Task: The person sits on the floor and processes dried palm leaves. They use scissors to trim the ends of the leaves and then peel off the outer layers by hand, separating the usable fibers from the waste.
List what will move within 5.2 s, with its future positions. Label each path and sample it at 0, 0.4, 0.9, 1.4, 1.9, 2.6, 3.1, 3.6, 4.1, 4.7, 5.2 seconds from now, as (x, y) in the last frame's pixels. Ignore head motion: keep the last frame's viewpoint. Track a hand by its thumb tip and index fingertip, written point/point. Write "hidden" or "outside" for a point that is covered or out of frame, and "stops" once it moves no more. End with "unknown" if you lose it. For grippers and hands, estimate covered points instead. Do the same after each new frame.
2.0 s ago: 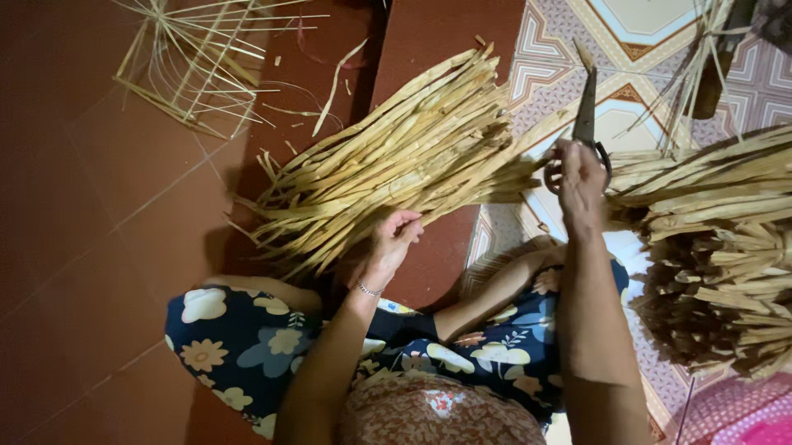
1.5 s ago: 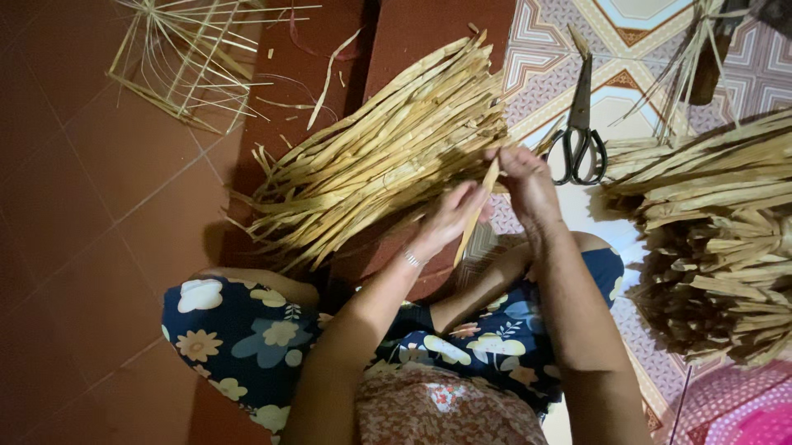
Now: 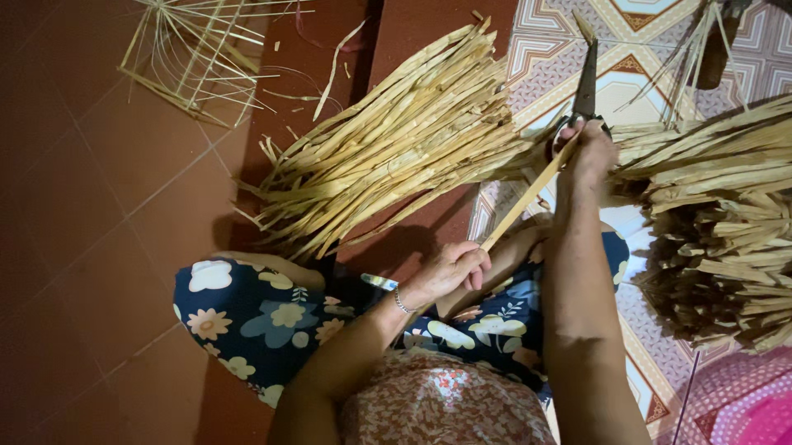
dried palm leaf strip: (484, 247) (721, 147) hidden hidden hidden hidden hidden hidden hidden hidden hidden
dried palm leaf strip: hidden hidden (424, 202) (443, 202) (442, 199) (450, 198) (473, 210) (487, 219) (486, 245) (460, 205) (438, 196)
left hand: (481, 253)/(485, 267) (443, 207)/(436, 189) (427, 197)/(428, 193) (449, 200)/(451, 199) (463, 203)/(457, 179) (469, 193)/(469, 196) (526, 153)/(522, 174) (527, 172)/(526, 193) (529, 210)/(526, 231) (476, 202)/(472, 219) (431, 205)/(428, 190)
right hand: (591, 122)/(581, 124) (791, 148)/(787, 148) (732, 176)/(725, 166) (565, 154)/(564, 146) (541, 126)/(529, 132) (536, 137)/(529, 140) (537, 131)/(519, 140) (549, 131)/(533, 139) (598, 131)/(586, 134) (545, 145)/(569, 117) (463, 197)/(463, 187)

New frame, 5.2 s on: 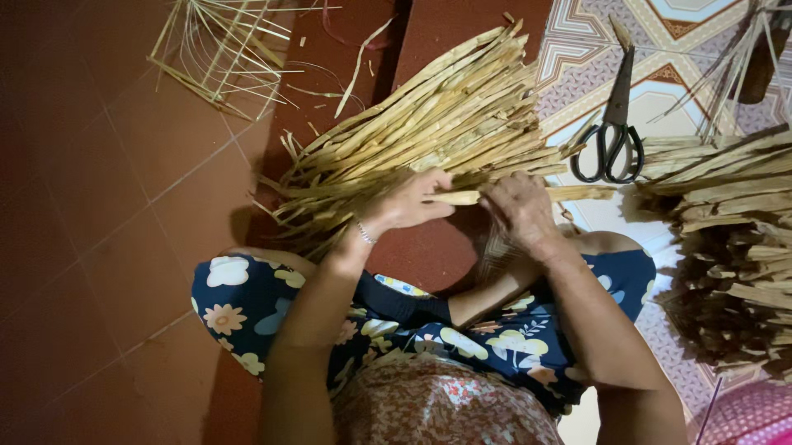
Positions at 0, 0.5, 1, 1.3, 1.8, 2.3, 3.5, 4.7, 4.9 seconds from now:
dried palm leaf strip: (455, 198) (460, 180) (461, 176) (466, 185) (485, 200) (483, 197) (649, 137) hidden hidden
left hand: (449, 208)/(446, 191) (440, 179)/(441, 169) (459, 186)/(458, 182) (455, 186)/(458, 183) (482, 217)/(487, 185) (479, 197)/(482, 189) (420, 167)/(422, 156) (454, 191)/(456, 182) (457, 192)/(457, 176)
right hand: (481, 201)/(482, 191) (492, 200)/(498, 199) (493, 192)/(498, 187) (493, 193)/(498, 187) (497, 199)/(497, 187) (494, 208)/(497, 202) (639, 147)/(638, 146) (577, 138)/(575, 129) (578, 129)/(574, 122)

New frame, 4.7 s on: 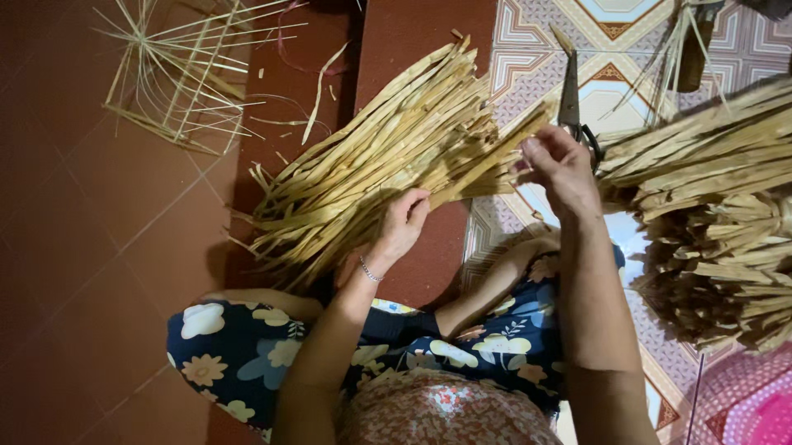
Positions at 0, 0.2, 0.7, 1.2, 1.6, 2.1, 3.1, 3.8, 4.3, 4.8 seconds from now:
dried palm leaf strip: (433, 199) (435, 195) (423, 190) (420, 181) (416, 181) (424, 185) (443, 192) (461, 203) (458, 201) (436, 194)
left hand: (426, 204)/(427, 195) (428, 205)/(426, 190) (436, 195)/(437, 184) (402, 182)/(416, 164) (404, 179)/(410, 178) (412, 185)/(410, 173) (429, 196)/(432, 190) (464, 215)/(460, 187) (455, 198)/(451, 191) (431, 207)/(432, 202)
right hand: (534, 143)/(533, 133) (533, 134)/(529, 128) (513, 159)/(534, 130) (487, 187)/(481, 173) (480, 203)/(476, 193) (462, 205)/(457, 199) (467, 198)/(467, 191) (470, 205)/(468, 187) (467, 204)/(468, 195) (518, 162)/(516, 150)

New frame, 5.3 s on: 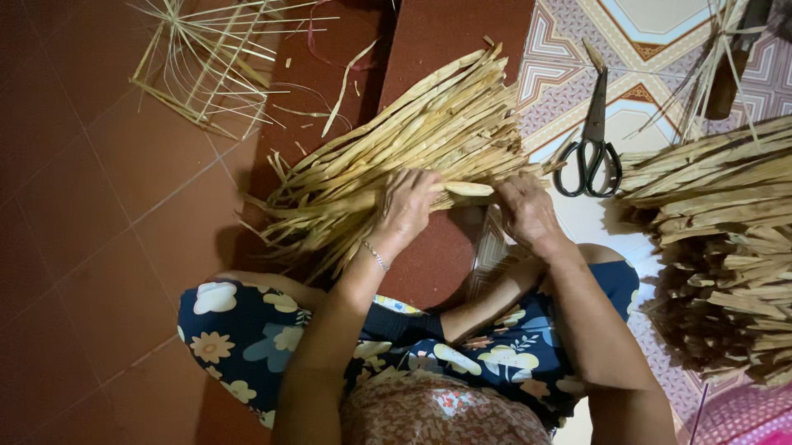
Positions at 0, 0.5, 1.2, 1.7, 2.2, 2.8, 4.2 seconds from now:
dried palm leaf strip: (455, 188) (466, 197) (477, 199) (483, 203) (475, 194) (457, 191) (477, 200)
left hand: (434, 190)/(440, 177) (456, 212)/(449, 214) (468, 210)/(465, 200) (483, 213)/(480, 190) (470, 200)/(474, 190) (434, 195)/(442, 182) (468, 212)/(468, 204)

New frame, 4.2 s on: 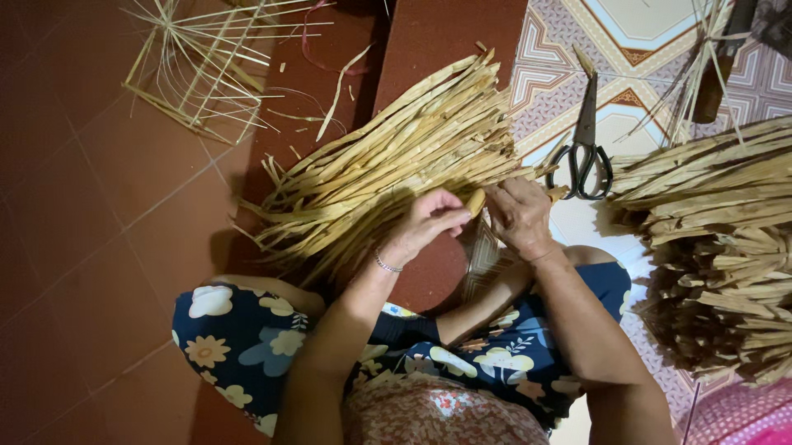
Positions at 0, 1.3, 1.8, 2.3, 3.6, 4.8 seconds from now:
dried palm leaf strip: (474, 203) (451, 201) (454, 193) (459, 193) (468, 203) (496, 189)
left hand: (466, 215)/(466, 207) (448, 213)/(448, 198) (433, 191)/(434, 182) (451, 202)/(448, 198) (462, 202)/(463, 197) (399, 222)/(394, 219)
right hand: (489, 200)/(485, 184) (531, 172)/(531, 158) (485, 201)/(481, 185) (478, 204)/(478, 189) (476, 213)/(469, 192) (636, 161)/(640, 168)

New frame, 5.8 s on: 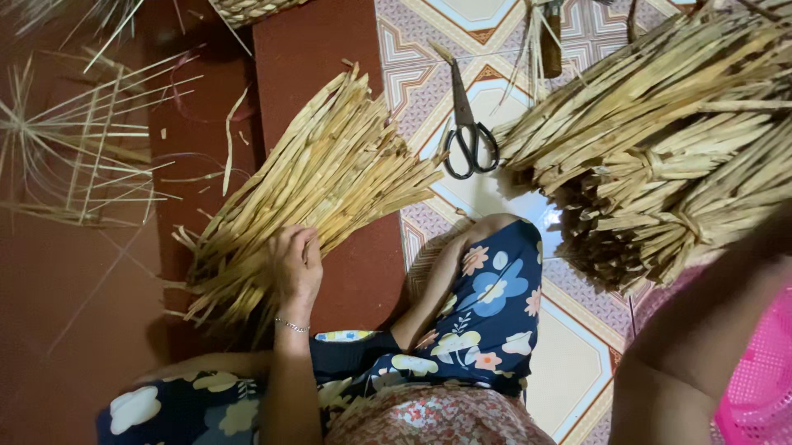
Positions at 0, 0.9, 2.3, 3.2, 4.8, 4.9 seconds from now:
dried palm leaf strip: hidden hidden (421, 192) (421, 244) hidden hidden
left hand: (315, 239)/(313, 232) (365, 221)/(361, 217) (426, 195)/(419, 179) (436, 224)/(440, 239) (328, 209)/(321, 204) (328, 204)/(326, 205)

